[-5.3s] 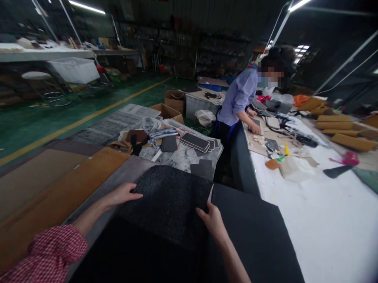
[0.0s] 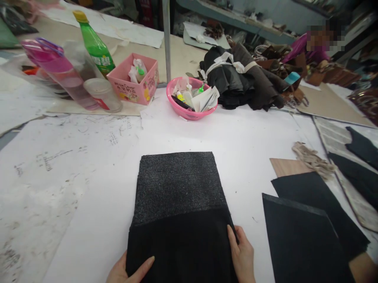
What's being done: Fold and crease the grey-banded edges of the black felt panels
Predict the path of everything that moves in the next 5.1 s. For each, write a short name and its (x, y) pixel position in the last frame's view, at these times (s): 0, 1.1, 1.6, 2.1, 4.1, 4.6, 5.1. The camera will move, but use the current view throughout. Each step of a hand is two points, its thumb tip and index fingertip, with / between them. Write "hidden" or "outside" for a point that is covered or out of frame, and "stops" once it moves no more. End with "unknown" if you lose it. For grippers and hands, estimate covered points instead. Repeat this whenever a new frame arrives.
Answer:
small white stick: hidden hidden hidden hidden (185, 120) (206, 149) (254, 262)
left hand: (150, 254)/(145, 235) outside/(134, 272) outside outside unknown
right hand: (229, 230)/(229, 234) outside/(240, 242) outside/(248, 264) outside (185, 123)/(186, 121) (208, 152)/(210, 151) (260, 268)/(251, 258)

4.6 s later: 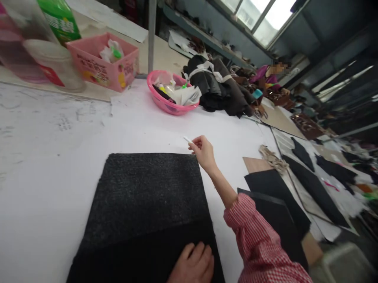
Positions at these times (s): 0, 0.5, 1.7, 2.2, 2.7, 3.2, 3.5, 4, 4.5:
black felt panel with wide speckled grey end: (148, 232) (148, 232) (155, 243) (159, 246) (159, 258) stops
small white stick: (188, 141) (233, 258) (242, 251) (246, 249) (249, 248) (231, 224) (240, 237) (223, 232) (227, 252)
left hand: (212, 276)/(217, 262) (208, 275)/(218, 256) (233, 228)/(226, 229) (229, 246)/(232, 246) outside (211, 265)/(219, 252) (210, 263)/(218, 248) (212, 264)/(221, 244) (214, 264)/(219, 243)
right hand: (190, 144)/(192, 143) (239, 263)/(230, 255) (247, 258)/(238, 251) (252, 260)/(242, 250) (255, 259)/(247, 251) (236, 228)/(228, 222) (246, 242)/(238, 234) (226, 236)/(219, 228) (229, 255)/(223, 249)

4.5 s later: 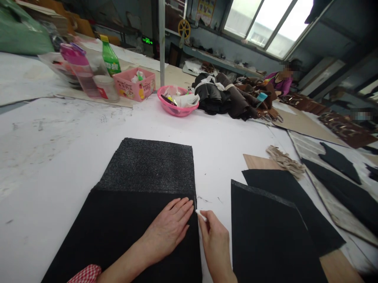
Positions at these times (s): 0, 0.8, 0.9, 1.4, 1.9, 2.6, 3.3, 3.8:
small white stick: (201, 215) (200, 223) (201, 230) (201, 222) (201, 230) (200, 199) (200, 185) (200, 184)
right hand: (201, 215)/(199, 215) (200, 226)/(197, 227) (200, 232)/(197, 232) (201, 222)/(197, 222) (202, 230)/(199, 232) (201, 198)/(198, 203) (200, 182)/(198, 186) (200, 181)/(199, 185)

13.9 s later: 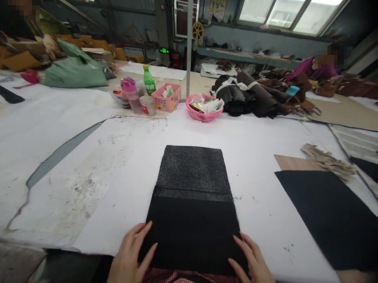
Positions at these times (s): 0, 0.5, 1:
left hand: (152, 243)/(151, 224) (150, 239)/(144, 224) (168, 253)/(173, 233)
right hand: (233, 257)/(234, 237) (237, 247)/(243, 241) (202, 253)/(197, 238)

